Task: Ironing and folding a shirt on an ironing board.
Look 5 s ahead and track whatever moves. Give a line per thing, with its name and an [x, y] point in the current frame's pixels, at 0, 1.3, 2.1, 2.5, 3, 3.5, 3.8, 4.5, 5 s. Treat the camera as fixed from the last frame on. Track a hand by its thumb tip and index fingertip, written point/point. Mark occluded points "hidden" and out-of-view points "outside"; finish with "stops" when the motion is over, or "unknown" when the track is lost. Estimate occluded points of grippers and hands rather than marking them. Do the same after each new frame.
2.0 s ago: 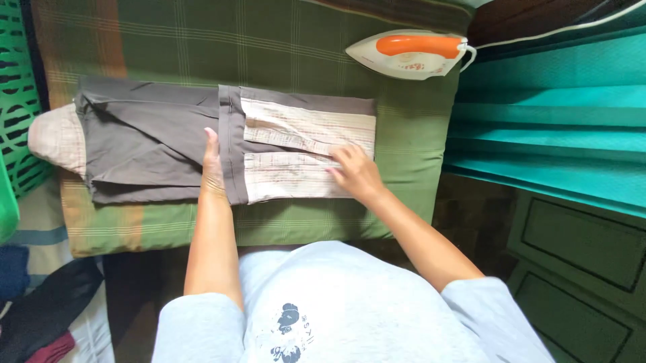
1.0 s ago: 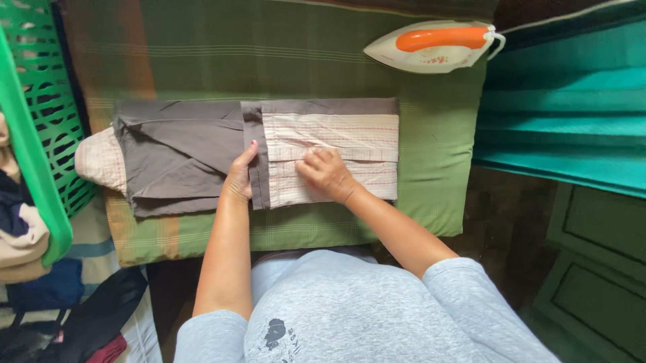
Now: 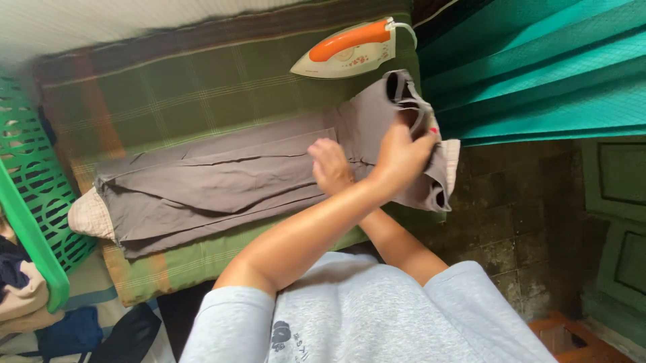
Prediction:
gray and cream striped shirt: [278, 171] [227, 182] [217, 196] [213, 201] [190, 218] stops
white and orange iron: [348, 51] [348, 51] [348, 51] [348, 51] [308, 92] [312, 180] [241, 178] [288, 190] [288, 213]
left hand: [430, 130]/[423, 115] [279, 169]/[274, 155] [283, 179]/[268, 171] [311, 182]/[291, 162] [265, 189]/[251, 178] [258, 184]/[252, 186] [260, 195]/[243, 191] [255, 202]/[244, 198] [251, 233]/[239, 233]
right hand: [311, 172]/[304, 158] [342, 208]/[347, 197] [356, 189]/[358, 170] [338, 143]/[340, 116] [340, 75]/[325, 49] [341, 166]/[333, 159] [275, 156]/[267, 153] [320, 175]/[312, 169] [316, 204]/[315, 196]

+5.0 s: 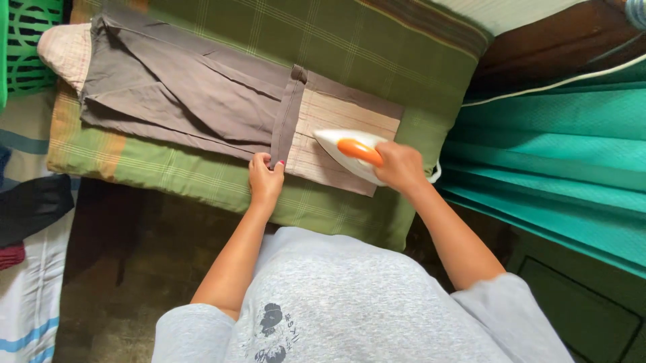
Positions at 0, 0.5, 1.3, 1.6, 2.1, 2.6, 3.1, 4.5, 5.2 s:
gray and cream striped shirt: [227, 105] [227, 105] [227, 105] [227, 105] [227, 105] [227, 105] [240, 110] [220, 120] [218, 111]
white and orange iron: [361, 153] [338, 174] [386, 191] [395, 159] [394, 139] [359, 109] [392, 81] [404, 74] [404, 74]
left hand: [280, 161]/[268, 155] [282, 158]/[274, 149] [314, 137]/[304, 124] [319, 137]/[303, 131] [324, 139]/[297, 128] [315, 142]/[296, 137] [312, 145]/[302, 154] [314, 167]/[302, 160] [301, 143]/[279, 119]
right hand: [375, 163]/[378, 155] [357, 185]/[356, 177] [403, 201]/[404, 193] [413, 171]/[418, 162] [415, 143]/[420, 133] [388, 108]/[388, 98] [399, 84]/[401, 66] [333, 103]/[327, 93] [330, 95]/[323, 85]

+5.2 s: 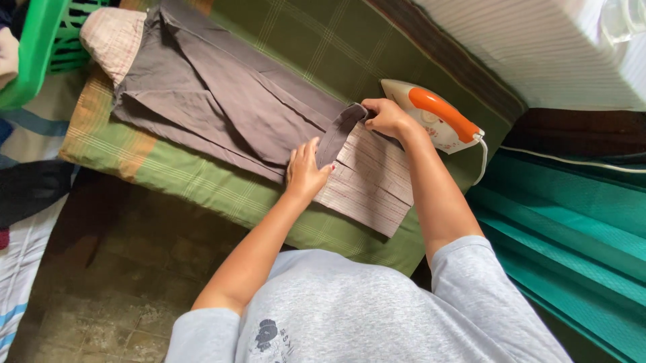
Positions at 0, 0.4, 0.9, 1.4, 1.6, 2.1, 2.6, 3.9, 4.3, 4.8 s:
gray and cream striped shirt: [257, 118] [262, 119] [284, 117] [306, 118] [314, 115] [314, 115] [317, 117] [333, 130] [328, 120] [314, 115]
white and orange iron: [434, 116] [434, 116] [434, 116] [434, 116] [451, 119] [488, 112] [488, 112] [488, 112] [488, 112] [477, 104]
left hand: [330, 169]/[315, 140] [341, 174]/[331, 159] [340, 163]/[330, 144] [366, 152]/[370, 125] [383, 157]/[388, 128] [381, 154]/[383, 123] [379, 155]/[383, 124] [367, 163]/[377, 139] [355, 168]/[354, 149] [342, 180]/[328, 174]
right hand: [368, 128]/[364, 117] [375, 131]/[371, 125] [414, 158]/[415, 150] [457, 164]/[460, 154] [479, 152]/[490, 140] [463, 148]/[469, 140] [445, 156]/[450, 156] [423, 234]/[449, 221] [431, 182]/[465, 178] [494, 115]/[511, 90]

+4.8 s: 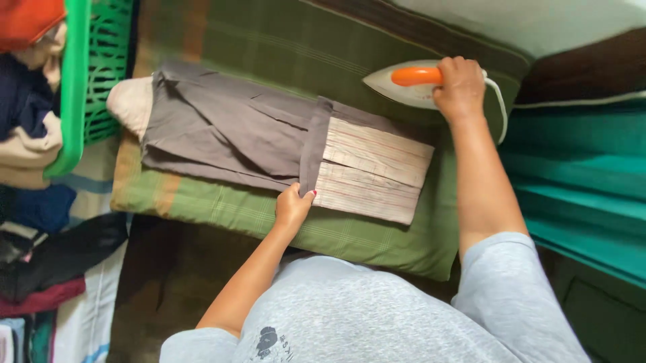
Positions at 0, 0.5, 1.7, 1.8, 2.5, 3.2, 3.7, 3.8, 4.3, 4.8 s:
white and orange iron: [416, 84] [383, 139] [320, 167] [322, 170] [318, 195] [394, 178] [389, 164] [421, 164] [336, 108] [442, 129]
left hand: [313, 193]/[301, 191] [308, 195]/[299, 196] [300, 206]/[289, 196] [300, 206]/[291, 197] [274, 199]/[268, 190] [322, 201]/[325, 189] [334, 183]/[343, 168] [342, 178]/[345, 157] [342, 175]/[341, 153] [347, 155]/[344, 142]
right hand: [437, 88]/[441, 59] [393, 136]/[398, 129] [336, 172]/[338, 165] [337, 176]/[339, 169] [327, 208]/[328, 204] [405, 185]/[407, 178] [401, 171]/[405, 161] [426, 169]/[432, 160] [356, 106]/[354, 98] [453, 134]/[461, 123]

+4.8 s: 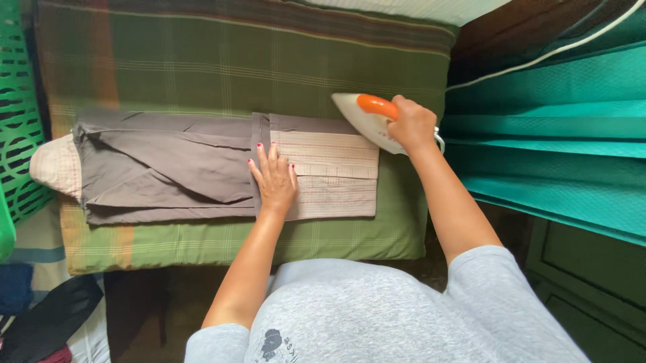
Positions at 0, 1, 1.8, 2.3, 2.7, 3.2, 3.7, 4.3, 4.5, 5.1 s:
gray and cream striped shirt: [217, 167] [249, 178] [214, 185] [197, 186] [226, 180] [221, 166] [279, 176] [307, 182] [303, 183] [296, 207]
white and orange iron: [378, 120] [432, 115] [432, 115] [432, 115] [432, 115] [432, 115] [432, 115] [432, 115] [432, 115] [408, 117]
left hand: [293, 169]/[286, 157] [297, 160]/[283, 138] [260, 214]/[268, 200] [197, 241]/[196, 236] [161, 173]/[139, 159] [185, 182]/[168, 163] [232, 189]/[220, 168] [270, 199]/[263, 177] [267, 202]/[260, 181] [252, 224]/[235, 212]
right hand: [386, 125]/[389, 113] [366, 193]/[381, 153] [96, 215]/[106, 207] [177, 184]/[167, 170] [250, 182]/[255, 161] [292, 168]/[301, 161] [337, 184]/[345, 177] [371, 232]/[378, 215] [371, 237]/[379, 214] [410, 128]/[421, 111]

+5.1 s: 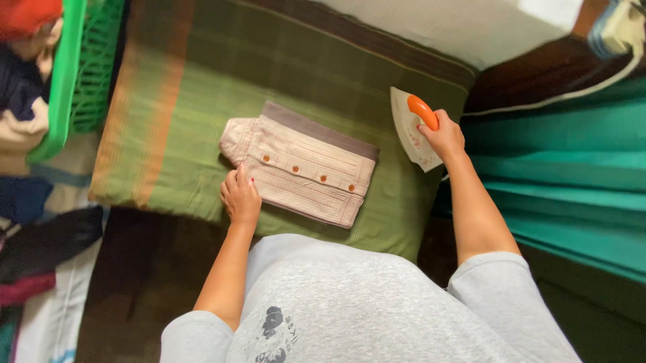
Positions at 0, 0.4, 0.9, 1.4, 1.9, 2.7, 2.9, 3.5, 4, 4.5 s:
white and orange iron: [418, 128] [332, 171] [310, 161] [268, 131] [359, 170] [325, 207] [314, 202] [315, 205] [297, 201] [295, 203]
left hand: [253, 184]/[242, 167] [247, 198]/[237, 189] [263, 199]/[255, 178] [267, 198]/[257, 176] [261, 197]/[256, 175] [251, 220]/[240, 191] [253, 224]/[242, 195] [245, 231]/[243, 214] [238, 228]/[241, 222] [240, 212]/[243, 207]
right hand: [418, 131]/[430, 118] [341, 168]/[342, 157] [312, 160]/[309, 147] [274, 126]/[271, 117] [363, 171]/[363, 159] [323, 217]/[325, 213] [320, 218]/[323, 212] [312, 214]/[313, 209] [305, 211]/[306, 209] [306, 211]/[309, 207]

